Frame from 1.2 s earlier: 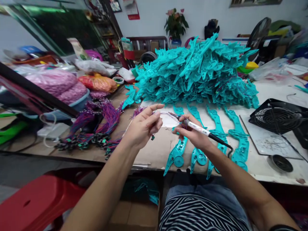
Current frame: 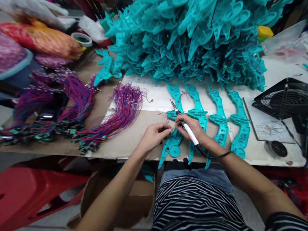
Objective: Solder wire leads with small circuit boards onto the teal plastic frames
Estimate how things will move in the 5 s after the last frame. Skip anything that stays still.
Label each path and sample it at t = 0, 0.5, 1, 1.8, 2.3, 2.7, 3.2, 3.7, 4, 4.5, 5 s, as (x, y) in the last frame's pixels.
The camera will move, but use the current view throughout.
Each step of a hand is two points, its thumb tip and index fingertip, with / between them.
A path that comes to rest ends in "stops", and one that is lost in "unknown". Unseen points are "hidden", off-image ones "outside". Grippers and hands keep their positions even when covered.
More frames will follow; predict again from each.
white soldering iron: (190, 132) (218, 154) (213, 161) (217, 161) (188, 141) (190, 140) (219, 157) (216, 158) (217, 158) (221, 156) (223, 148)
left hand: (175, 130)/(172, 131) (175, 133)/(172, 135) (175, 134)/(173, 136) (174, 134)/(173, 136) (172, 137)/(173, 137) (176, 131)/(175, 131) (178, 131)/(177, 132) (178, 130)/(177, 132) (178, 130)/(177, 132) (178, 130)/(177, 131) (173, 130)/(172, 131)
right hand: (177, 125)/(175, 124) (196, 142)/(192, 139) (192, 148)/(186, 145) (195, 146)/(190, 143) (176, 130)/(170, 124) (179, 128)/(173, 124) (196, 141)/(192, 140) (194, 142)/(190, 140) (196, 142)/(191, 141) (198, 140)/(194, 138) (207, 135)/(204, 126)

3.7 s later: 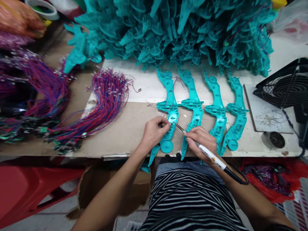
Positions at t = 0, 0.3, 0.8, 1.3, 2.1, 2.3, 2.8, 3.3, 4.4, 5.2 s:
white soldering iron: (211, 156) (211, 156) (216, 154) (219, 144) (213, 154) (213, 153) (225, 149) (225, 138) (207, 122) (219, 127)
teal plastic frame: (172, 112) (172, 112) (172, 112) (172, 112) (172, 112) (172, 112) (172, 112) (172, 112) (166, 105) (162, 112)
teal plastic frame: (219, 115) (219, 115) (219, 115) (219, 115) (219, 115) (219, 115) (219, 115) (219, 115) (219, 106) (227, 109)
wire lead with circuit board: (165, 115) (165, 115) (164, 114) (160, 114) (163, 114) (163, 115) (163, 115) (163, 114) (148, 124) (148, 124)
left hand: (170, 124)/(169, 125) (170, 124)/(169, 125) (170, 124)/(168, 125) (164, 124)/(163, 125) (169, 124)/(168, 125) (169, 124)/(168, 126) (169, 124)/(168, 125) (169, 124)/(168, 126) (173, 116)/(169, 103) (93, 125)/(98, 129)
right hand: (187, 138)/(182, 137) (189, 138)/(183, 137) (192, 136)/(186, 134) (202, 129)/(199, 119) (188, 137)/(182, 135) (189, 137)/(183, 135) (202, 132)/(198, 125) (205, 123)/(201, 114) (197, 115)/(196, 105) (207, 119)/(207, 108)

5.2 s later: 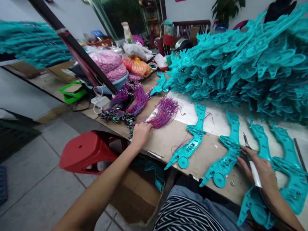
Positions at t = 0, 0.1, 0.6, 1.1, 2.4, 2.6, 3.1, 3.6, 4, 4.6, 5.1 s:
white soldering iron: (254, 172) (255, 173) (254, 173) (254, 173) (254, 174) (251, 173) (247, 173) (296, 162) outside outside outside
wire lead with circuit board: hidden (149, 124) (157, 131) (161, 135) (148, 101) (132, 80) (144, 29) (252, 110) (240, 148) (223, 143) (232, 147)
left hand: (153, 128)/(153, 131) (151, 124)/(151, 126) (163, 128)/(158, 128) (153, 143)/(155, 142) (147, 98)/(147, 102) (131, 66)/(131, 67) (145, 37)/(150, 46) (259, 113)/(245, 113) (244, 157)/(226, 153) (230, 155)/(218, 152) (232, 161)/(225, 155)
right hand: (239, 158)/(241, 147) (240, 157)/(241, 147) (240, 157)/(240, 147) (239, 157)/(239, 147) (239, 157)/(238, 148) (237, 158)/(237, 148) (232, 157)/(232, 148) (252, 140)/(272, 124) (287, 157)/(287, 145) outside outside

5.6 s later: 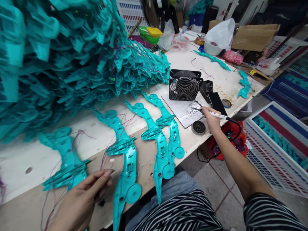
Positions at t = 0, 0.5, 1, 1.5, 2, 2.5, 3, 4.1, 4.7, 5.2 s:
white soldering iron: (216, 115) (214, 114) (219, 114) (173, 182) (168, 184) (169, 185) (153, 169) (154, 188) (165, 194) (164, 191)
wire lead with circuit board: (105, 159) (104, 161) (102, 158) (100, 162) (100, 162) (101, 161) (101, 161) (89, 173) stops
left hand: (117, 176)/(110, 173) (119, 174)/(112, 171) (119, 168)/(116, 170) (122, 169)/(123, 169) (125, 167)/(126, 169) (126, 167)/(126, 169) (126, 167)/(126, 168) (122, 179)/(124, 180) stops
right hand: (203, 108)/(200, 108) (201, 108)/(199, 108) (201, 108)/(200, 107) (149, 173)/(139, 175) (144, 177)/(135, 178) (146, 176)/(135, 178) (134, 164)/(125, 159) (128, 186)/(119, 180) (139, 188)/(131, 195) (139, 185)/(131, 192)

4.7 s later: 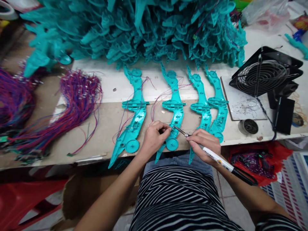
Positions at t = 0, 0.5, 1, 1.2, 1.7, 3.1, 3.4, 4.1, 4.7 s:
white soldering iron: (217, 158) (218, 156) (223, 152) (225, 142) (212, 127) (204, 120) (199, 122) (188, 126) (187, 128)
teal plastic frame: (177, 110) (177, 110) (177, 110) (177, 110) (177, 110) (135, 108) stops
teal plastic frame: (204, 111) (204, 111) (204, 111) (204, 111) (204, 111) (199, 107) (195, 107) (184, 108) (183, 110)
wire lead with circuit board: (153, 111) (153, 111) (153, 111) (153, 111) (154, 110) (118, 116) (109, 118) stops
wire lead with circuit board: (87, 141) (87, 141) (87, 141) (87, 141) (87, 141) (87, 141) (87, 141) (41, 109) hidden
left hand: (169, 129)/(170, 130) (169, 129)/(170, 131) (169, 129)/(170, 131) (169, 129)/(170, 131) (169, 129)/(170, 130) (130, 136)/(125, 113) (110, 132)/(100, 121) (20, 99)/(18, 104) unknown
right hand: (190, 142)/(184, 142) (192, 139)/(186, 140) (197, 135)/(191, 134) (205, 127)/(200, 119) (199, 116)/(199, 106) (195, 113)/(194, 102) unknown

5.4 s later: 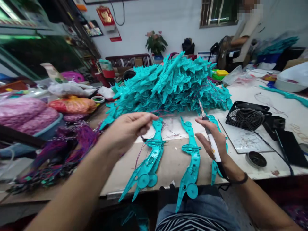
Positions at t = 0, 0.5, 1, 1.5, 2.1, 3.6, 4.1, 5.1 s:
white soldering iron: (213, 145) (223, 140) (196, 128) (199, 147) (197, 149) (239, 197) (235, 205) (239, 207)
wire lead with circuit board: (161, 120) (181, 133) (179, 138) (180, 143) (178, 144) (172, 148) stops
left hand: (153, 114)/(154, 120) (176, 134)/(175, 132) (182, 144)/(179, 147) (183, 146)/(181, 147) (184, 147)/(181, 150) (190, 167)/(189, 169) stops
right hand: (194, 134)/(194, 121) (201, 139)/(200, 130) (189, 126)/(183, 123) (186, 142)/(185, 136) (184, 145)/(183, 138) (213, 178)/(206, 177) (210, 186)/(203, 182) (213, 185)/(208, 181)

